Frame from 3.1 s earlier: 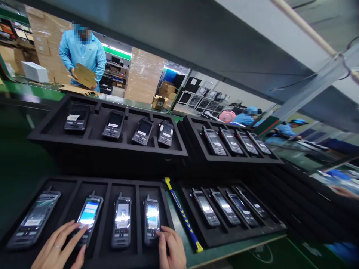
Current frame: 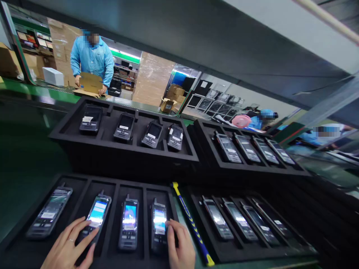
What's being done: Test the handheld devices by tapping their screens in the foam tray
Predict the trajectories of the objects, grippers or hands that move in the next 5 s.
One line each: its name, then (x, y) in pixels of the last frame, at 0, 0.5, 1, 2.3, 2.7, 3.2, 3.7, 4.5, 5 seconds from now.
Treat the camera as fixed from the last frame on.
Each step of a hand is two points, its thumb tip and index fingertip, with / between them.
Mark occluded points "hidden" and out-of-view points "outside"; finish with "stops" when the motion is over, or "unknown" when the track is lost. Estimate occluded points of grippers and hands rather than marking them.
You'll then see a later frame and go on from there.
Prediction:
left hand: (90, 242)/(97, 227) (89, 239)/(96, 226) (90, 241)/(97, 229) (94, 241)/(92, 231) (93, 242)/(96, 228) (91, 241)/(94, 230) (94, 239)/(97, 230) stops
right hand: (171, 228)/(168, 223) (169, 227)/(168, 223) (169, 227)/(167, 223) (142, 237)/(138, 228) stops

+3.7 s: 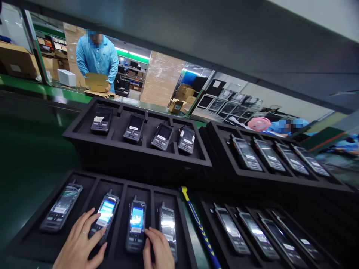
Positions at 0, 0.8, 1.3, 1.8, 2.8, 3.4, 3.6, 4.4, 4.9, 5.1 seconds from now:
left hand: (102, 238)/(104, 229) (103, 237)/(105, 229) (102, 238)/(104, 230) (115, 225)/(112, 205) (100, 226)/(97, 206) (101, 222)/(98, 205) (102, 223)/(100, 205) (98, 224)/(96, 206) stops
right hand: (149, 240)/(145, 231) (149, 240)/(145, 231) (149, 241)/(145, 231) (151, 240)/(145, 231) (150, 240)/(146, 231) (146, 233)/(141, 223) (122, 222)/(115, 206) (115, 212)/(111, 203) (119, 221)/(112, 211) (113, 222)/(107, 213)

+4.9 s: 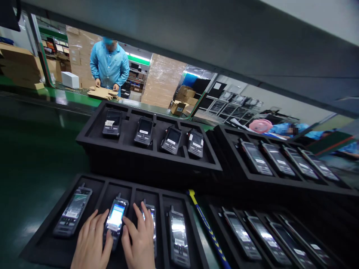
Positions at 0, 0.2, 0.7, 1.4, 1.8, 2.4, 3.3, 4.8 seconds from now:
right hand: (130, 227)/(124, 217) (125, 228)/(118, 218) (162, 244)/(161, 228) (157, 247)/(155, 247) (158, 248)/(155, 248) (155, 241)/(157, 230) (159, 234)/(158, 218) (159, 248)/(155, 250)

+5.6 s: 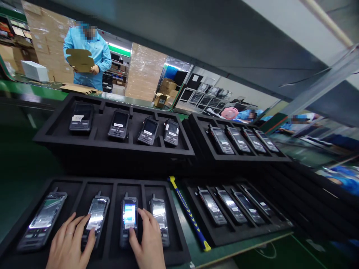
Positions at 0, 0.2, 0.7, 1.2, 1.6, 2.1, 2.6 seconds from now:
black handheld radio with touchscreen: (129, 222) (129, 222) (129, 222) (129, 222) (129, 222) (124, 223) (120, 223)
left hand: (89, 232)/(88, 217) (91, 232)/(89, 216) (90, 232)/(88, 216) (90, 232)/(88, 216) (94, 232)/(89, 214) (93, 229)/(85, 206) (90, 233)/(85, 209)
right hand: (135, 228)/(140, 210) (134, 220)/(136, 206) (136, 221)/(139, 206) (139, 226)/(134, 217) (139, 224)/(137, 214) (129, 234)/(133, 212) (126, 249)/(129, 221)

